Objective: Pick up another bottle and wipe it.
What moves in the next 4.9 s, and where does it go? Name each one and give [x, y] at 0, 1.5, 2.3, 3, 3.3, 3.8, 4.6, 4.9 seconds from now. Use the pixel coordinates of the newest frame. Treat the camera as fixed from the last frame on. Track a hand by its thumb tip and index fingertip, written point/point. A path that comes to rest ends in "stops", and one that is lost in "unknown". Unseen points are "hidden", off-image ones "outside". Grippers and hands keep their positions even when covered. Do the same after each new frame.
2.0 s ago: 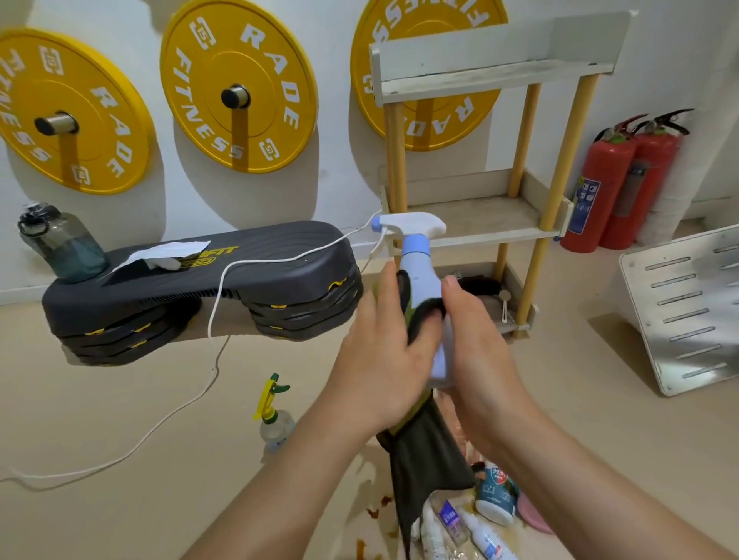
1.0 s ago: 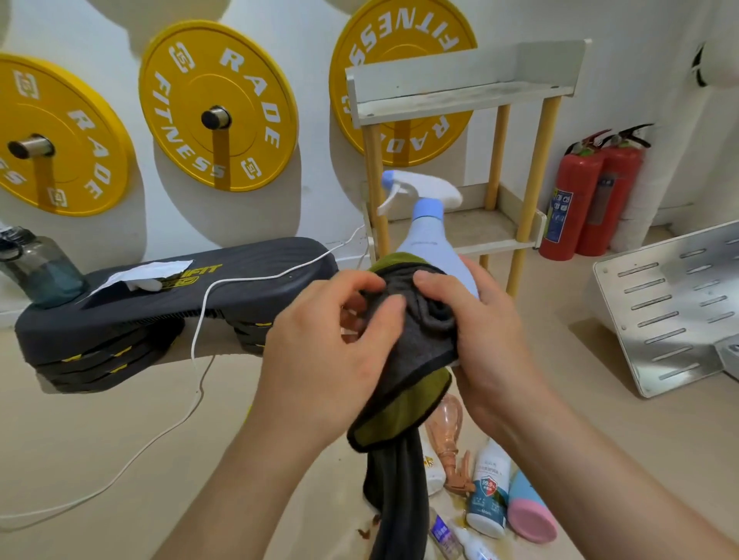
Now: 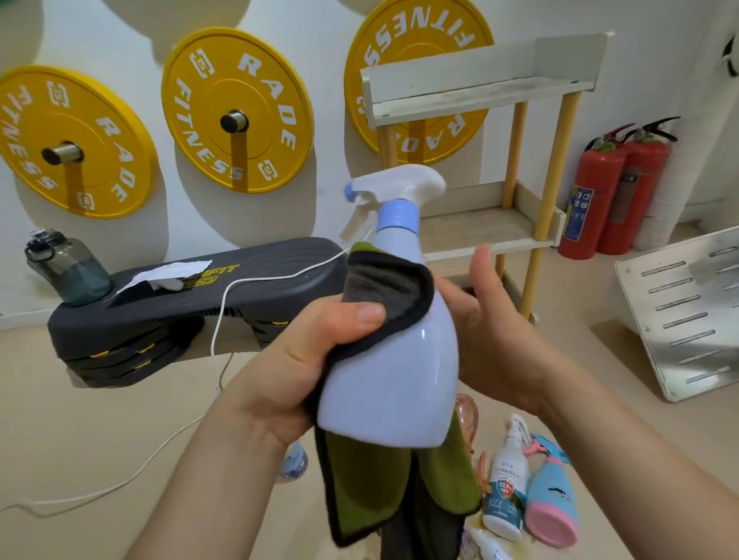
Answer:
light blue trigger spray bottle: [393, 341] [412, 307] [455, 292] [449, 325] [409, 300] [428, 295] [383, 288] [446, 280]
green and dark grey cloth: [387, 462] [407, 408] [440, 398] [469, 418] [479, 277] [437, 434] [450, 418] [424, 457]
left hand: [396, 343]/[408, 331] [385, 294]/[363, 269] [418, 313]/[396, 297] [473, 345]/[439, 276] [444, 314]/[411, 266] [443, 304]/[419, 256] [434, 325]/[380, 280] [436, 338]/[420, 270]
right hand: [455, 243]/[381, 268] [404, 300]/[397, 275] [426, 278]/[433, 275] [460, 230]/[477, 174] [419, 272]/[429, 219] [424, 262]/[419, 253] [409, 283]/[398, 290] [405, 268]/[430, 273]

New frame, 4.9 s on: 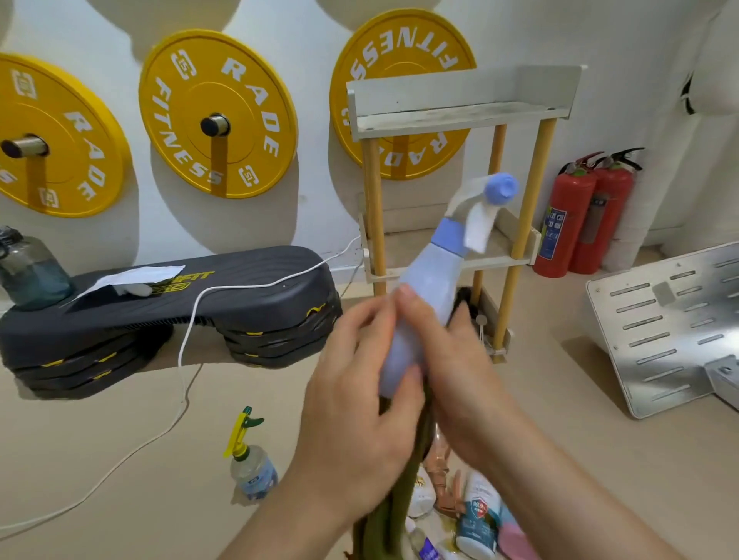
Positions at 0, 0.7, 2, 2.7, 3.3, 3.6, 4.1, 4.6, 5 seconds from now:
light blue trigger spray bottle: [425, 298] [373, 325] [286, 309] [308, 333] [368, 341] [356, 327] [346, 310] [344, 332] [407, 413]
green and dark grey cloth: [398, 485] [426, 313] [372, 333] [387, 484] [413, 474] [388, 458] [383, 478] [361, 418] [457, 470]
left hand: [414, 357]/[400, 286] [380, 315]/[389, 293] [265, 264]/[291, 272] [325, 301]/[299, 303] [363, 300]/[362, 304] [348, 277]/[353, 300] [367, 273]/[360, 286] [361, 308]/[376, 308] [401, 356]/[395, 362]
right hand: [383, 285]/[410, 289] [359, 330]/[356, 306] [305, 366]/[308, 314] [384, 370]/[380, 373] [413, 315]/[378, 302] [399, 289]/[353, 326] [381, 335]/[363, 301] [371, 357]/[368, 294] [444, 280]/[435, 244]

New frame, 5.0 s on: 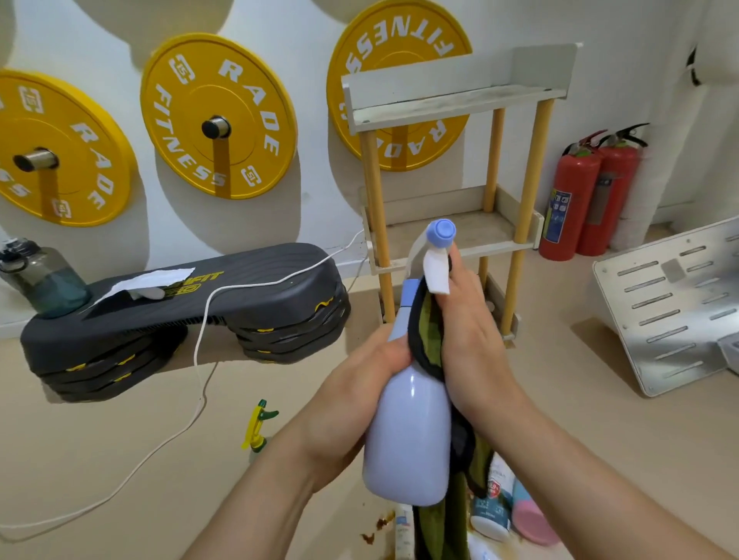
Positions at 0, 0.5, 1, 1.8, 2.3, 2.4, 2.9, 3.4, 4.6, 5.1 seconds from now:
light blue trigger spray bottle: [410, 393] [326, 307] [326, 312] [407, 329] [339, 293] [343, 297] [339, 310] [312, 286] [309, 372] [318, 356]
green and dark grey cloth: [460, 445] [372, 431] [391, 417] [429, 465] [392, 371] [399, 381] [379, 381] [345, 360] [388, 397] [384, 372]
left hand: [403, 339]/[395, 344] [301, 271]/[343, 274] [329, 271]/[337, 278] [445, 320]/[437, 297] [311, 257]/[348, 267] [307, 267]/[346, 287] [342, 284]/[386, 307] [302, 280]/[363, 288] [334, 369]/[311, 352] [334, 341]/[323, 334]
right hand: [440, 265]/[432, 230] [361, 328]/[362, 289] [372, 321]/[364, 291] [440, 263]/[407, 296] [409, 279]/[374, 290] [418, 281]/[385, 296] [364, 338]/[363, 287] [350, 302]/[333, 282] [294, 294]/[326, 299] [382, 255]/[359, 267]

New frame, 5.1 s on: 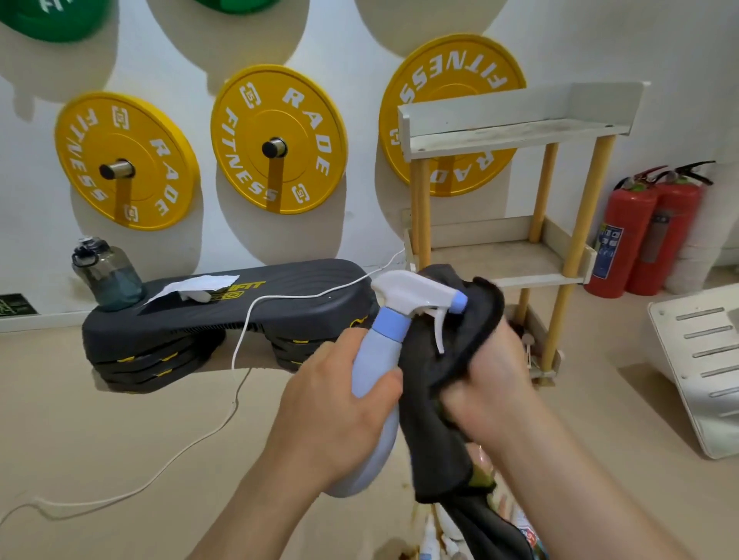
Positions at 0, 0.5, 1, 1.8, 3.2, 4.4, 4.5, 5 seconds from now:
light blue trigger spray bottle: [375, 375] [381, 381] [394, 379] [417, 396] [375, 415] [318, 439] [311, 443] [305, 502]
green and dark grey cloth: [439, 398] [442, 388] [447, 429] [448, 493] [429, 447] [398, 394] [392, 390] [369, 445]
left hand: [393, 362]/[380, 354] [395, 356]/[385, 346] [381, 323]/[400, 327] [433, 359]/[420, 325] [397, 355]/[386, 328] [322, 429]/[318, 394] [316, 438]/[310, 409] [301, 490]/[293, 492]
right hand: [444, 282]/[418, 291] [431, 295]/[404, 288] [436, 252]/[404, 280] [382, 284]/[425, 277] [373, 316]/[370, 285] [361, 283]/[352, 304] [355, 288]/[350, 322] [388, 392]/[377, 391]

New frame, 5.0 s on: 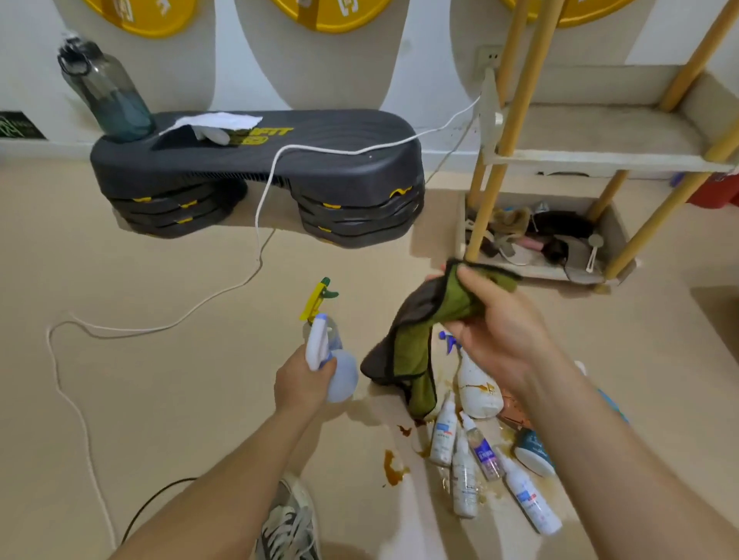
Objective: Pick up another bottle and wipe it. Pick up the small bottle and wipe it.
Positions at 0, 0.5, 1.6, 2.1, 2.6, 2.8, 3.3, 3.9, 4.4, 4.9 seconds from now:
green and dark grey cloth: [421, 329] [419, 389] [491, 371] [575, 468] outside outside outside [548, 532] [611, 401] [657, 420]
small white mist bottle: [464, 477] [464, 477] [464, 477] [464, 477] [464, 477] [464, 477] [460, 453] [472, 434] [554, 327] [601, 296]
left hand: [330, 357]/[322, 358] [323, 361]/[320, 356] [427, 299]/[439, 299] [547, 395]/[604, 420] [470, 505]/[471, 497] [475, 489]/[457, 487] [468, 470]/[460, 455] [478, 446]/[465, 434] [559, 353]/[541, 320] [625, 346]/[603, 274]
right hand: [456, 273]/[439, 270] [445, 366]/[431, 364] [544, 399]/[552, 359] [637, 465]/[574, 424] outside [563, 548]/[582, 557] outside [541, 502]/[550, 514] [598, 364]/[598, 354] [636, 322]/[644, 315]

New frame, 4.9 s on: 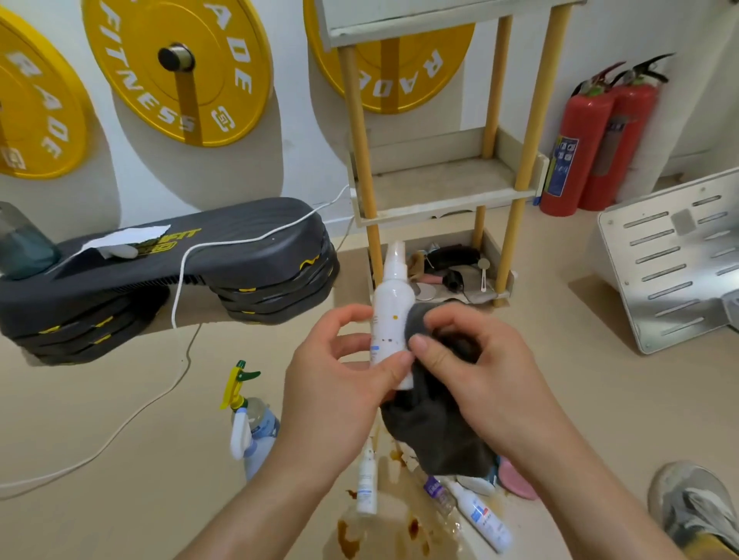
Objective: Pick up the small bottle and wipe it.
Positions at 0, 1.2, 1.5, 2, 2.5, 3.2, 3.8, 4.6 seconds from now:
green and dark grey cloth: [436, 410] [436, 434] [446, 455] [413, 419] [398, 426] [337, 440] [386, 427] [411, 445]
small white mist bottle: [393, 323] [407, 328] [422, 351] [435, 353] [388, 334] [305, 333] [366, 299] [411, 342]
left hand: [412, 358]/[380, 308] [432, 385]/[423, 313] [384, 351]/[408, 318] [366, 350]/[356, 344] [378, 325]/[370, 313] [278, 269]/[319, 296] [364, 321]/[352, 302] [440, 416]/[428, 322]
right hand: [410, 338]/[409, 332] [377, 342]/[419, 319] [433, 377]/[423, 317] [434, 368]/[445, 323] [390, 356]/[403, 308] [315, 400]/[322, 358] [385, 328]/[405, 307] [395, 356]/[387, 327]

